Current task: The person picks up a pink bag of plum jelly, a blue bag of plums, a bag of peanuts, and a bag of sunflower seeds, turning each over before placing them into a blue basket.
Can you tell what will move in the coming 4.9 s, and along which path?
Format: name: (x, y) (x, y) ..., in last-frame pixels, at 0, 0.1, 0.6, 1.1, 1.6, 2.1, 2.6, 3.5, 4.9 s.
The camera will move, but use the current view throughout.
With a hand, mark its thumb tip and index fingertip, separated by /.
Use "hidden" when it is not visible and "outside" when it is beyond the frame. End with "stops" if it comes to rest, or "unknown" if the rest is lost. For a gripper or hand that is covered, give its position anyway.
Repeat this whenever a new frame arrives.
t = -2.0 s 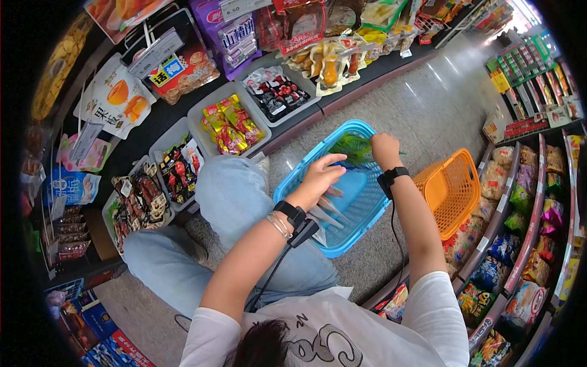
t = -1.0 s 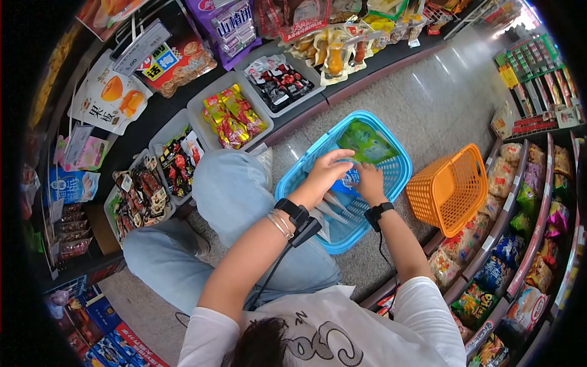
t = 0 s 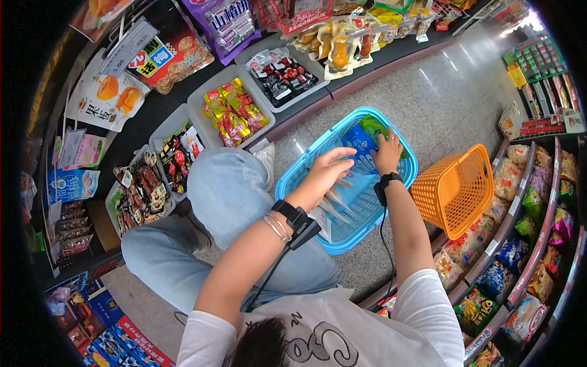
blue plum bag: (72, 184) (72, 184) (72, 184) (72, 184) (72, 184) (72, 184) (71, 182) (85, 234) (138, 221)
left hand: (352, 161)/(357, 153) (353, 161)/(356, 154) (331, 159)/(335, 150) (191, 149)/(198, 131) (102, 205)/(103, 197) (78, 216)/(80, 209) (76, 216)/(79, 212) (78, 251)/(81, 238) (122, 236)/(126, 229)
right hand: (374, 152)/(379, 137) (373, 154)/(379, 137) (350, 144)/(353, 134) (185, 184)/(176, 165) (112, 216)/(110, 210) (89, 201)/(90, 184) (80, 186)/(82, 182) (84, 233)/(89, 234) (153, 233)/(153, 226)

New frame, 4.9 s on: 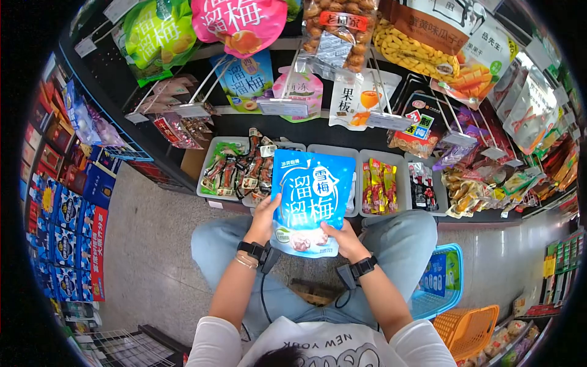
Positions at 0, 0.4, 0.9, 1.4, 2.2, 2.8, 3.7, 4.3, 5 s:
blue plum bag: (310, 202) (315, 197) (324, 179) (330, 182) (345, 195) (479, 242) (468, 286) (456, 299) (447, 301)
left hand: (279, 195)/(286, 194) (285, 194)/(285, 191) (349, 212)/(329, 204) (320, 188)/(325, 185) (313, 185)/(317, 177) (458, 236)/(457, 229) (460, 277)/(460, 271) (449, 297)/(447, 294) (445, 292)/(447, 291)
right hand: (323, 224)/(319, 218) (336, 215)/(329, 215) (326, 218)/(326, 215) (325, 222)/(340, 192) (375, 212)/(369, 209) (483, 270)/(484, 262) (466, 302)/(470, 298) (462, 309)/(462, 302) (454, 304)/(452, 307)

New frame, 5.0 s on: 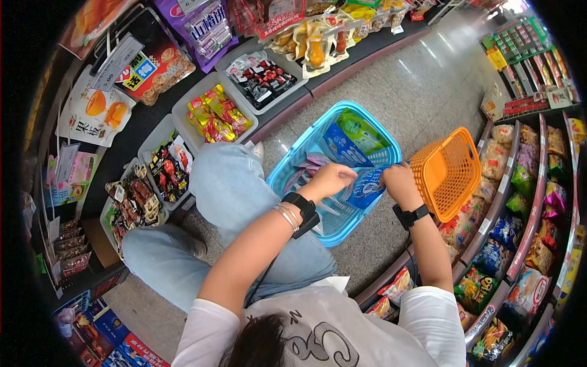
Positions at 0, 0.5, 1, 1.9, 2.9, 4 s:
blue plum bag: (366, 188) (352, 187) (339, 194) stops
light blue prune bag: (64, 186) (64, 186) (64, 186) (64, 186) (63, 186) (63, 213)
left hand: (351, 182)/(355, 176) (348, 175)/(351, 173) (281, 150)/(294, 135) (81, 234)/(83, 224) (78, 253)/(79, 245) (82, 246)/(83, 238)
right hand: (385, 179)/(386, 184) (370, 178)/(369, 178) (265, 181)/(257, 164) (91, 237)/(87, 231) (62, 182)/(64, 180) (107, 232)/(104, 225)

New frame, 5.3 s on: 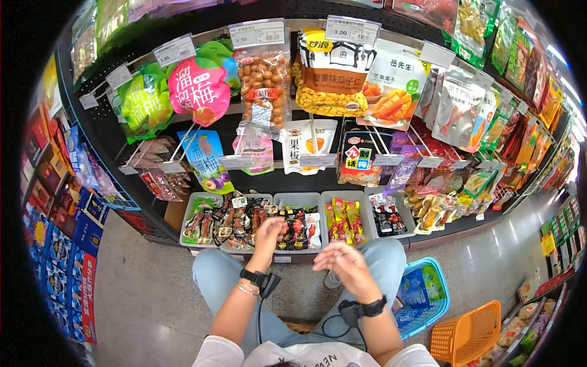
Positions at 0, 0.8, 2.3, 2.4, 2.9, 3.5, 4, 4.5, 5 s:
clear bag of peanuts: (265, 94) (265, 91) (292, 254) (291, 256) (291, 266) (296, 264) (272, 242) (290, 249) (293, 246)
left hand: (279, 223)/(284, 221) (254, 114)/(235, 107) (289, 264)/(284, 251) (287, 265)/(283, 252) (289, 273)/(284, 257) (285, 263)/(283, 250) (289, 258)/(279, 244) stops
right hand: (339, 256)/(325, 250) (275, 119)/(291, 99) (295, 263)/(296, 254) (294, 265)/(294, 255) (294, 271)/(293, 262) (302, 262)/(299, 255) (294, 264)/(293, 244) (297, 266)/(295, 256) (299, 262)/(299, 252)

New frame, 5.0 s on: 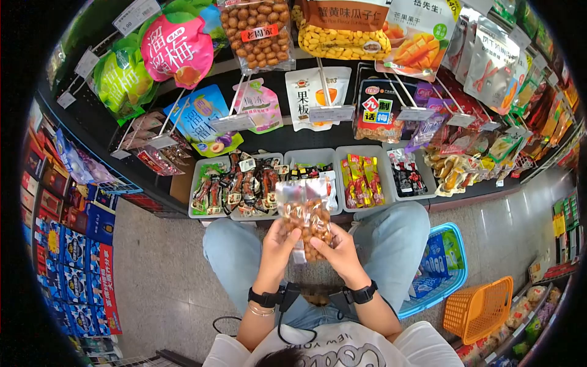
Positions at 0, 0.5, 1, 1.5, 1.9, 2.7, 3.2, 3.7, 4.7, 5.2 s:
clear bag of peanuts: (305, 220) (285, 227) (358, 240) (465, 260) (437, 250) (416, 253) hidden hidden hidden hidden
clear bag of peanuts: (258, 31) (258, 31) (258, 31) (258, 31) (258, 31) (258, 31) (258, 31) (258, 31) (249, 40) (287, 155)
left hand: (300, 231)/(294, 215) (271, 221)/(282, 213) (348, 224)/(356, 219) (425, 247)/(427, 244) (425, 233)/(427, 233) (423, 218)/(424, 217) (354, 188)/(360, 185) (244, 99)/(246, 84) (218, 72)/(222, 58) (276, 179)/(270, 149)
right hand: (313, 238)/(314, 226) (308, 243)/(313, 219) (360, 250)/(360, 233) (455, 268)/(462, 260) (433, 255)/(440, 251) (427, 253)/(430, 251) (423, 206)/(417, 198) (297, 101)/(303, 75) (260, 64)/(274, 47) (301, 171)/(306, 151)

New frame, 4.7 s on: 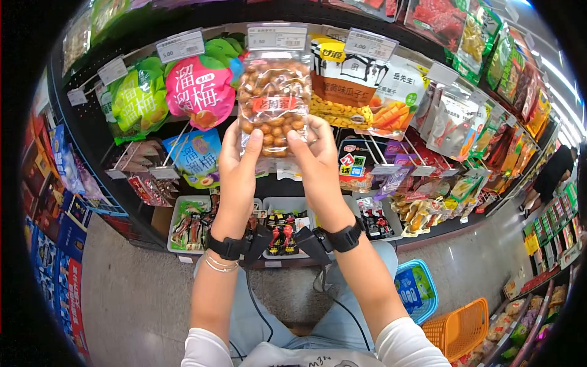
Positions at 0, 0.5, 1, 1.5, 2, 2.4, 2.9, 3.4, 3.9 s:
clear bag of peanuts: (274, 106) (286, 201) (301, 250) (303, 251) (304, 251) (304, 251) (304, 251) (298, 249) (299, 236)
left hand: (257, 131)/(254, 117) (279, 219)/(272, 194) (296, 249)/(296, 247) (298, 250)/(299, 246) (299, 249)/(299, 245) (300, 250)/(299, 246) (299, 250)/(299, 245) (292, 241)/(292, 238) (294, 247)/(291, 237)
right hand: (291, 133)/(298, 119) (299, 213)/(301, 198) (310, 248)/(305, 247) (311, 248)/(307, 244) (311, 248)/(309, 243) (312, 249)/(310, 242) (312, 249)/(309, 244) (306, 255)/(305, 244) (295, 260)/(302, 243)

